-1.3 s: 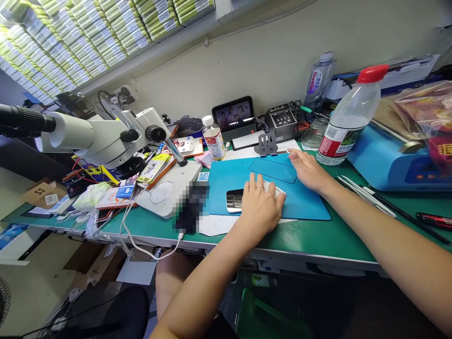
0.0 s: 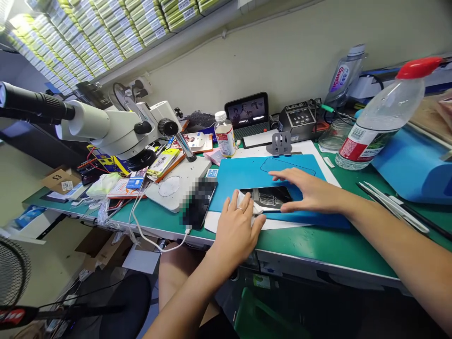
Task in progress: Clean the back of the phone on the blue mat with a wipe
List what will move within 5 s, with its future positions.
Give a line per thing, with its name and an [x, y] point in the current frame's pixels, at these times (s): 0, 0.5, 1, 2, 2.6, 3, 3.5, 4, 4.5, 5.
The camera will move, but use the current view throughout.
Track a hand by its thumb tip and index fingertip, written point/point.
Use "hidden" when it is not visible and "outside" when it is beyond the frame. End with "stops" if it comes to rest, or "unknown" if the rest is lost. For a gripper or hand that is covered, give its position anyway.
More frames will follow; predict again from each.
white wipe: [247, 202] [262, 199] [263, 197] [278, 197] [264, 201] [256, 197] [262, 193] [256, 199] [244, 197] [249, 208]
left hand: [263, 216]/[254, 200] [284, 212]/[263, 190] [287, 210]/[271, 191] [299, 214]/[276, 191] [259, 197]/[263, 189] [251, 194]/[255, 188] [251, 200]/[257, 204] [254, 201]/[252, 202] [245, 196]/[244, 203] [261, 204]/[246, 207]

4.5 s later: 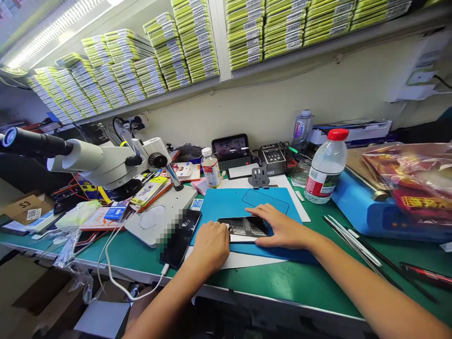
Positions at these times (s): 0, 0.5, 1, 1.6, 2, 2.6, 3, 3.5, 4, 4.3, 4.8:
white wipe: [225, 229] [228, 241] [235, 233] [252, 222] [258, 226] [233, 211] [220, 217] [257, 228] [244, 211] [225, 199] [220, 200]
left hand: [225, 228]/[224, 235] [239, 236]/[226, 240] [256, 242]/[231, 234] [265, 252]/[256, 228] [270, 256]/[264, 231] [236, 232]/[231, 216] [221, 244]/[219, 224] [273, 260]/[263, 232] [234, 210]/[236, 214] [221, 199]/[222, 195] [255, 224]/[251, 218]
right hand: [257, 243]/[243, 211] [256, 242]/[241, 210] [254, 241]/[242, 208] [255, 241]/[243, 209] [256, 241]/[242, 207] [253, 244]/[243, 201] [252, 236]/[243, 203] [266, 213]/[246, 202] [264, 209]/[266, 191] [265, 209]/[263, 194] [269, 200]/[266, 189]

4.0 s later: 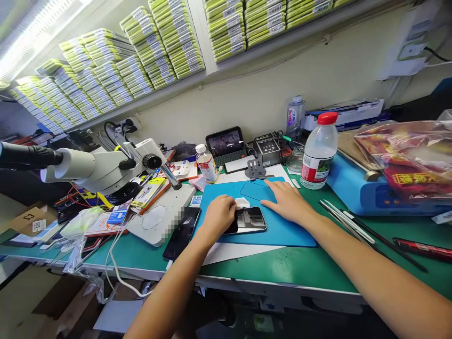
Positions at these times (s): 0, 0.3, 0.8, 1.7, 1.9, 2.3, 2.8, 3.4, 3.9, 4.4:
white wipe: [242, 202] [222, 192] [217, 194] stops
clear black-edged screen protector: [260, 192] [260, 192] [260, 194] [270, 195] [272, 193] [243, 211] [241, 215] [238, 217] stops
left hand: [231, 202]/[234, 207] [218, 193]/[219, 189] [252, 213]/[248, 208] [275, 207]/[270, 180] [272, 216]/[266, 186] [233, 229]/[235, 213] [237, 232]/[232, 200] [226, 230]/[221, 205] stops
right hand: [261, 198]/[262, 180] [262, 199]/[259, 184] [264, 189]/[261, 179] [263, 190]/[253, 196] [264, 184]/[251, 187] [252, 221]/[243, 192] [255, 225]/[248, 202] [259, 231]/[247, 205] stops

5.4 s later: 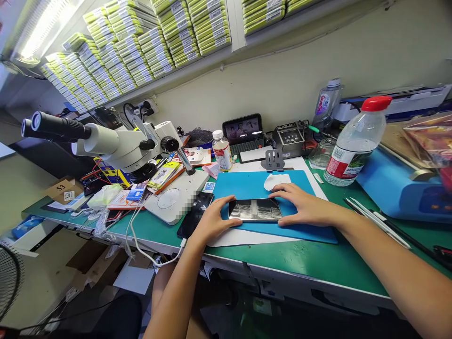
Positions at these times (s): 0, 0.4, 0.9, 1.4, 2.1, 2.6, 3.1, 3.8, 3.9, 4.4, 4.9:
white wipe: [277, 181] [277, 181] [277, 181] [277, 181] [277, 181] [277, 181] [277, 181] [273, 183] [274, 184] [272, 190] [274, 189]
left hand: [239, 220]/[236, 197] [239, 221]/[235, 197] [239, 221]/[234, 195] [238, 221]/[233, 193] [236, 218]/[232, 193] [236, 218]/[234, 195] [235, 218]/[233, 195] [238, 218]/[236, 198] [238, 216]/[236, 198] [273, 199]/[275, 183] [277, 190]/[277, 188]
right hand: [277, 224]/[266, 199] [278, 223]/[266, 199] [278, 220]/[266, 199] [279, 222]/[264, 197] [278, 221]/[265, 200] [277, 219]/[265, 199] [274, 206]/[266, 200] [281, 190]/[275, 187] stops

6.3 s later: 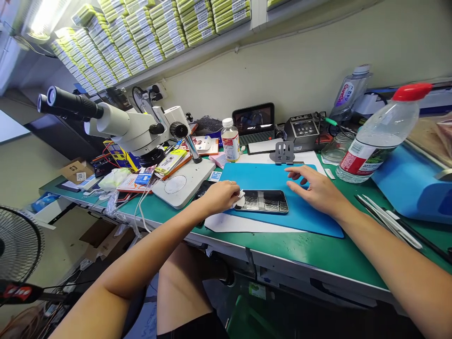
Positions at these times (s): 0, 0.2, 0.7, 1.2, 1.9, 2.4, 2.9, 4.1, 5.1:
white wipe: [239, 199] [235, 197] [229, 198] [249, 192] [251, 191] [254, 191] [242, 197] [239, 204] [284, 200]
left hand: [238, 197]/[236, 200] [231, 195]/[229, 198] [233, 192]/[232, 195] [252, 192]/[249, 194] [252, 191]/[249, 194] [253, 189]/[250, 192] [238, 197]/[237, 201] [236, 203]/[232, 207] [278, 198]/[278, 202]
right hand: [288, 181]/[283, 173] [288, 181]/[284, 175] [289, 181]/[285, 168] [288, 181]/[285, 166] [283, 215]/[274, 192] stops

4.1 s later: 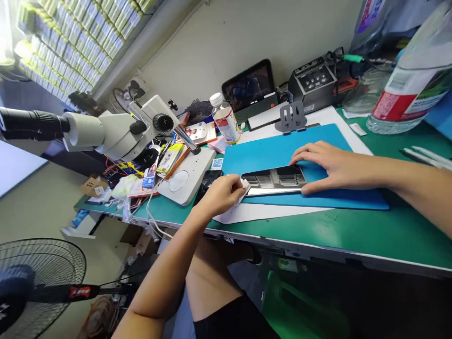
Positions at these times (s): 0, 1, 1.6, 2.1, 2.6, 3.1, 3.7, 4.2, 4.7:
white wipe: [244, 187] [297, 173] [299, 168] [253, 174] [262, 173] [303, 170] [241, 187] [239, 179] [292, 168]
left hand: [241, 187]/[237, 192] [290, 172]/[290, 177] [293, 166]/[292, 172] [251, 175]/[250, 181] [261, 173]/[260, 178] [297, 173]/[298, 175] [241, 184]/[237, 190] [240, 180]/[237, 185] [288, 164]/[289, 165]

